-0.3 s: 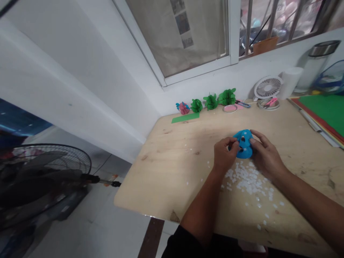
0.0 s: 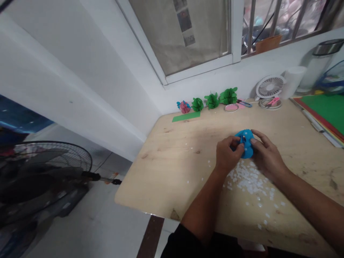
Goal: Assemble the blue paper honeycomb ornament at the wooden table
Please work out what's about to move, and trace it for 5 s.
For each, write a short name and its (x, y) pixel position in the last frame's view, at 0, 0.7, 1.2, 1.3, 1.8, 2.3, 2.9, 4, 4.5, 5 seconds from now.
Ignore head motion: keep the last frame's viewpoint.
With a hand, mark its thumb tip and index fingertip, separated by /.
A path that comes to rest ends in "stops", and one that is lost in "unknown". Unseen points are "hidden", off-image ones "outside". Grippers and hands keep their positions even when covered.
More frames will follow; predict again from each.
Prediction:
left hand: (242, 145)/(242, 143) (243, 144)/(243, 145) (242, 144)/(243, 147) (242, 144)/(244, 147) (235, 144)/(243, 140) (241, 140)/(240, 139) (239, 140)/(241, 143) (239, 141)/(240, 144) (234, 140)/(236, 142) (251, 149)/(252, 153)
right hand: (249, 138)/(250, 132) (248, 139)/(250, 133) (248, 140)/(249, 133) (246, 140)/(249, 133) (246, 140)/(249, 132) (242, 143)/(245, 133) (241, 145)/(239, 136) (242, 147)/(239, 137) (243, 144)/(242, 135) (251, 137)/(252, 130)

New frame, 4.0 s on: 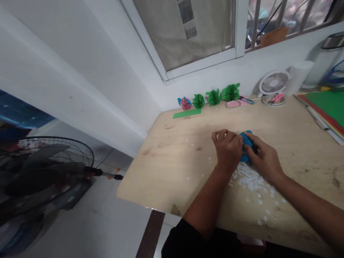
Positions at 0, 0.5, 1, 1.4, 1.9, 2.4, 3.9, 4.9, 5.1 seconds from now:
blue paper honeycomb ornament: (246, 145) (246, 145) (252, 138) stops
left hand: (241, 138)/(242, 142) (236, 138)/(238, 139) (253, 146)/(254, 150) (252, 145)/(252, 149) (253, 145)/(254, 145) stops
right hand: (244, 145)/(240, 134) (245, 141)/(243, 132) (253, 134)/(254, 127) (254, 132)/(256, 125) (254, 134)/(256, 126) (253, 134)/(256, 126) (252, 135)/(256, 126) (255, 133)/(259, 125) (254, 134)/(258, 125)

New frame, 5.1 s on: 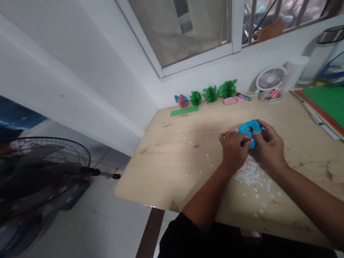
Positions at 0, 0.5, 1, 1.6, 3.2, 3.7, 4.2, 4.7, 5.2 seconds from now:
left hand: (249, 141)/(250, 141) (247, 142)/(249, 144) (247, 141)/(249, 143) (252, 147)/(253, 148) (248, 133)/(243, 138) (249, 134)/(244, 139) (250, 134)/(247, 140) (251, 139)/(247, 139) (245, 136)/(243, 137)

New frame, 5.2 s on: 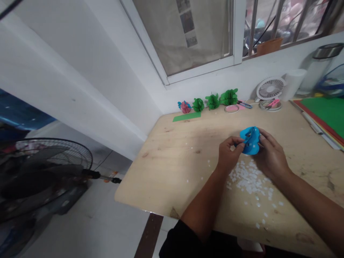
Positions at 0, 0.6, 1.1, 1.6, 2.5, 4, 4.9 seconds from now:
blue paper honeycomb ornament: (250, 140) (249, 140) (247, 142) (247, 143) (244, 146) stops
left hand: (246, 143)/(244, 144) (251, 148)/(245, 139) (251, 149)/(244, 139) (243, 144)/(241, 138) (238, 140)/(241, 142) (237, 140)/(238, 144) (237, 142)/(237, 142)
right hand: (257, 135)/(256, 130) (256, 135)/(256, 131) (252, 138)/(251, 132) (250, 138)/(251, 132) (244, 144)/(242, 135) stops

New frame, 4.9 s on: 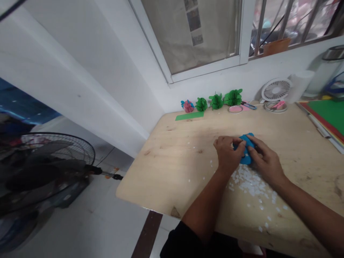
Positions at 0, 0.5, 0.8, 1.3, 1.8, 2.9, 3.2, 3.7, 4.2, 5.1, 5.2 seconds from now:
blue paper honeycomb ornament: (246, 148) (246, 149) (247, 148) (255, 141) (253, 141) (254, 142) (254, 142) (257, 140) (255, 140) stops
left hand: (240, 143)/(241, 143) (238, 143)/(241, 145) (236, 143)/(238, 143) (250, 151)/(252, 155) (256, 151)/(255, 148) (254, 151)/(255, 153) (254, 150)/(256, 151) (259, 156)/(255, 160) (261, 157)/(256, 150) (247, 145)/(245, 144) (246, 144)/(244, 143)
right hand: (247, 147)/(244, 137) (247, 147)/(243, 137) (248, 145)/(246, 136) (259, 138)/(258, 130) (257, 139)/(256, 131) (255, 139)/(255, 132) (256, 139)/(256, 132) (260, 136)/(261, 129) (258, 137)/(260, 130) stops

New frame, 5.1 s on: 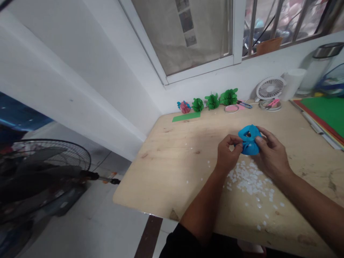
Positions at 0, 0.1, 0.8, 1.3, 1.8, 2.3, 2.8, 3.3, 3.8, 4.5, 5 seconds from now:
blue paper honeycomb ornament: (250, 140) (250, 140) (250, 140) (248, 142) (244, 145) (243, 146) (243, 146) (252, 139) (250, 139) stops
left hand: (243, 144)/(242, 143) (242, 143)/(241, 142) (237, 146)/(244, 137) (238, 146)/(243, 139) (239, 139)/(240, 139) (237, 139)/(238, 141) (234, 141)/(236, 142) (253, 151)/(253, 156) (251, 147)/(251, 147) (250, 146)/(250, 146) (250, 148)/(250, 150)
right hand: (253, 136)/(254, 129) (252, 136)/(255, 129) (254, 137)/(256, 130) (252, 139)/(252, 130) (245, 144)/(244, 134) (244, 146)/(240, 137) (244, 145)/(241, 136) (255, 136)/(255, 128) (254, 137)/(253, 128) stops

